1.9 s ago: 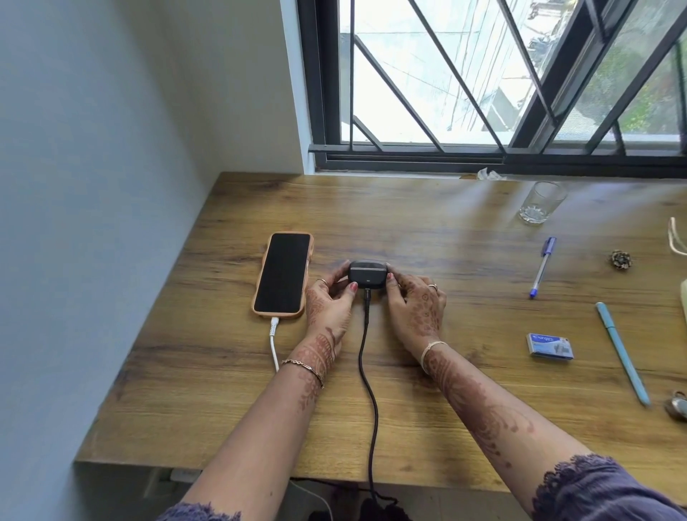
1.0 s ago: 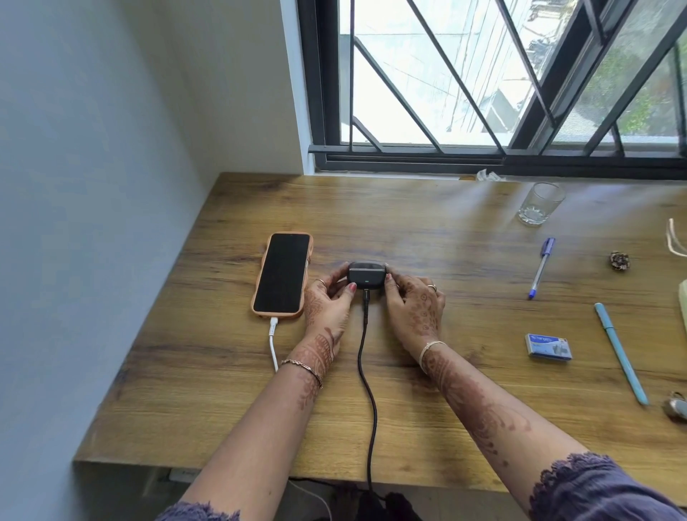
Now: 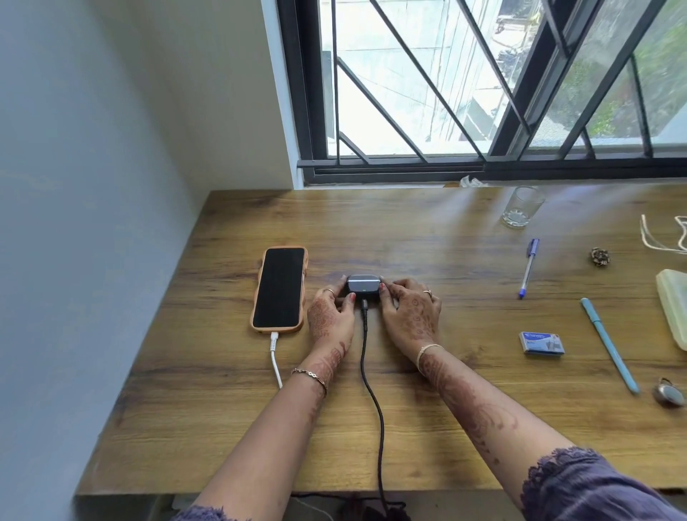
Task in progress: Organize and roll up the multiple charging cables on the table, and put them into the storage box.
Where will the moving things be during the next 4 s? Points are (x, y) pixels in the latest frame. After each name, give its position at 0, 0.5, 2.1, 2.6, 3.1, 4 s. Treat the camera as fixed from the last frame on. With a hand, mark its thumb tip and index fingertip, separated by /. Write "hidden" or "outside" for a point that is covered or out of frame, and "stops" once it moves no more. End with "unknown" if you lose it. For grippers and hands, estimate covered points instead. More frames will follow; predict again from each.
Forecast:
left hand: (352, 294)/(347, 276) (358, 291)/(332, 268) outside outside outside outside
right hand: (382, 285)/(379, 277) (392, 284)/(391, 267) outside unknown

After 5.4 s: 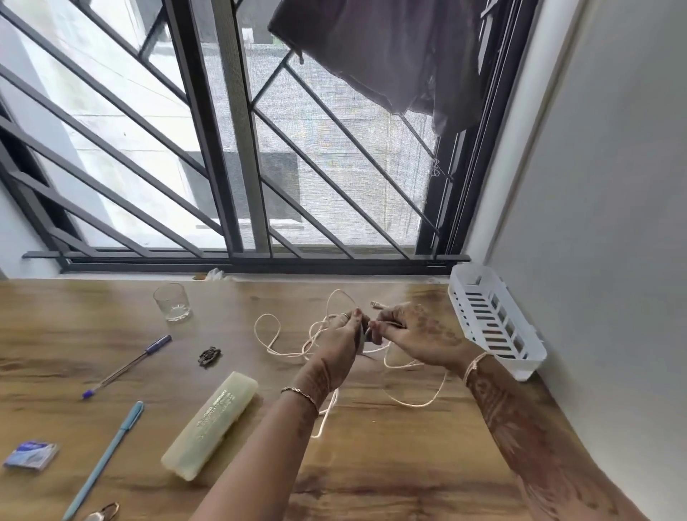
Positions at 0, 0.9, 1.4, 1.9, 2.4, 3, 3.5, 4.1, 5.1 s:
thin white charging cable: (365, 333) (368, 319) (382, 324) (375, 322) (370, 324) (367, 333) (349, 321) (363, 338) (357, 340)
left hand: (363, 311)/(375, 323) (357, 288)/(367, 293) (376, 316)/(390, 331) (364, 295)/(377, 299) (368, 304)/(379, 321) (363, 309)/(380, 337) (336, 297)/(360, 303) (362, 325)/(373, 348) (349, 319)/(351, 332)
right hand: (370, 321)/(375, 338) (371, 350)/(369, 369) (386, 293)/(396, 316) (383, 335)/(379, 349) (370, 342)/(376, 356) (375, 314)/(377, 322) (368, 367)/(357, 352) (381, 333)/(374, 331) (365, 346)/(354, 334)

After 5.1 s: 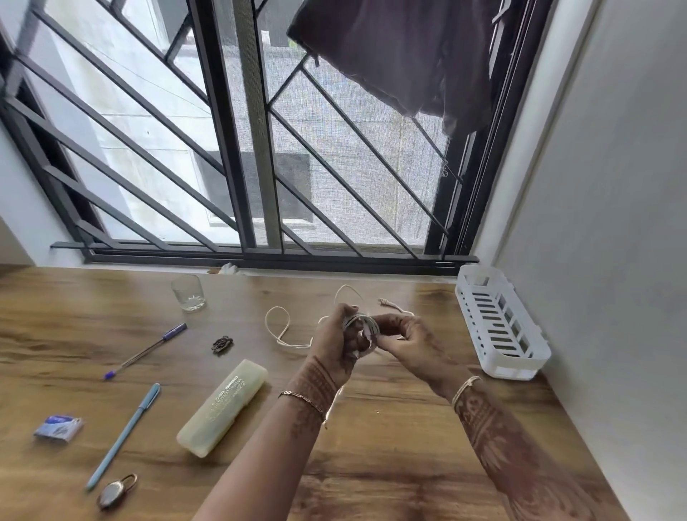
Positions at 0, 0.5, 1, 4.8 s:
thin white charging cable: (363, 332) (367, 335) (354, 332) (421, 311)
left hand: (355, 312)/(357, 324) (365, 307)/(367, 314) (353, 311)/(354, 318) (410, 299)/(410, 302)
right hand: (370, 337)/(360, 325) (368, 325)/(374, 316) (391, 317)/(391, 310) (434, 314)/(437, 305)

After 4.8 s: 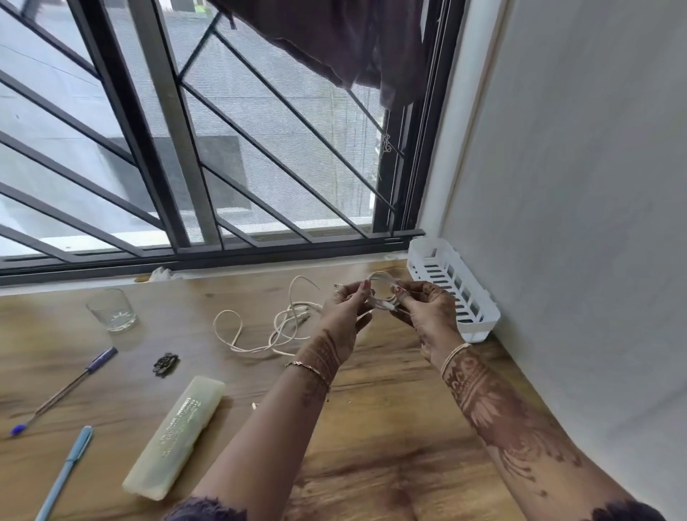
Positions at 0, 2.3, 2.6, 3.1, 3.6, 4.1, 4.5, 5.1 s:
thin white charging cable: (381, 293) (417, 270) stops
thick white charging cable: (297, 328) (297, 328) (297, 328) (319, 335) (298, 374) (324, 399) (348, 374) (370, 341)
left hand: (369, 284)/(370, 286) (430, 299)/(414, 297) (413, 298)/(402, 292) (331, 341)/(332, 329) (286, 377)/(287, 362) (289, 434)/(293, 417) (309, 414)/(303, 381) (325, 354)/(327, 360)
right hand: (393, 294)/(395, 284) (431, 255)/(424, 254) (410, 271)/(405, 272) (355, 319)/(348, 317) (311, 416)/(288, 408) (327, 443)/(327, 439) (362, 384)/(359, 392) (405, 299)/(394, 293)

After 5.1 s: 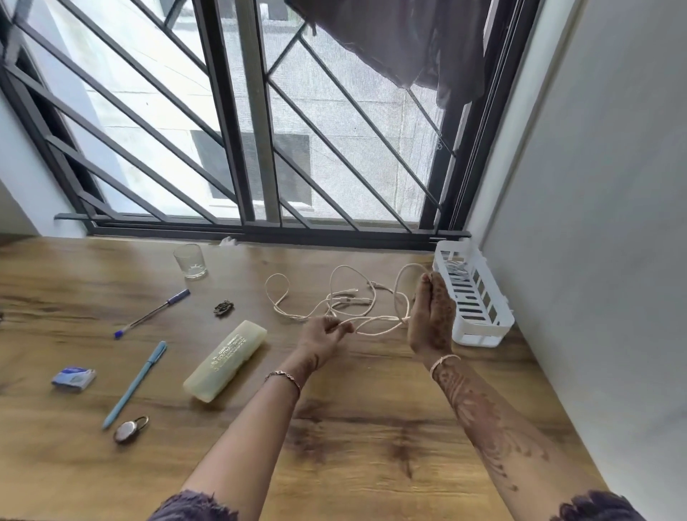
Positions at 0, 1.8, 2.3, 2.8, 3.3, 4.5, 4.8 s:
thick white charging cable: (392, 315) (364, 283) (364, 257) (362, 271) (385, 267) (371, 240) (373, 236)
left hand: (352, 322)/(353, 329) (356, 263)/(363, 277) (348, 251)/(355, 266) (353, 232)/(368, 240) (383, 251)/(387, 266) (350, 204)/(354, 207) (359, 197)/(370, 199)
right hand: (428, 278)/(420, 276) (367, 260)/(363, 257) (388, 244)/(391, 248) unknown

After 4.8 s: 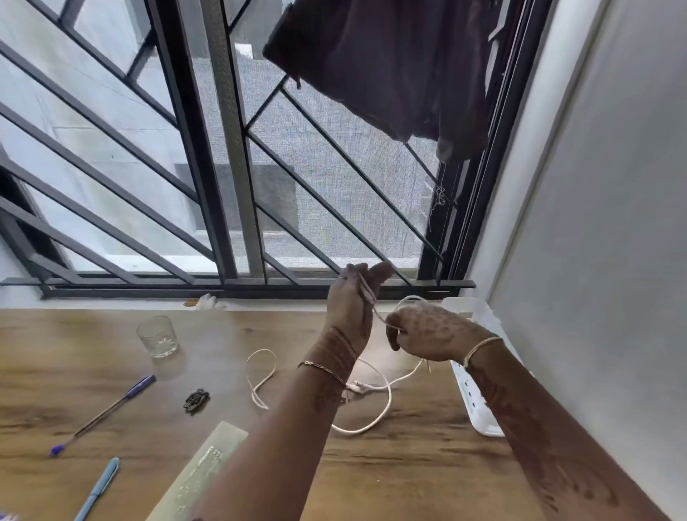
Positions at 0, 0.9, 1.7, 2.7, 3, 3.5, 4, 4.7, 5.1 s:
thick white charging cable: (372, 301) (371, 301) (365, 289) (374, 334) (374, 333) (357, 326) (344, 310) (361, 332) (360, 337)
left hand: (356, 265)/(370, 269) (349, 275)/(363, 295) (348, 264)/(366, 259) (373, 335)/(391, 348) (367, 339)/(398, 342) (340, 317)/(372, 310) (324, 285)/(350, 285) (358, 321)/(366, 338) (345, 305)/(367, 335)
right hand: (398, 331)/(394, 344) (393, 295)/(390, 290) (394, 331)/(378, 331) (381, 304)/(397, 303) (377, 293)/(389, 296) (371, 311)/(364, 318) (358, 352)/(353, 369) (361, 313)/(368, 335) (346, 303)/(358, 317)

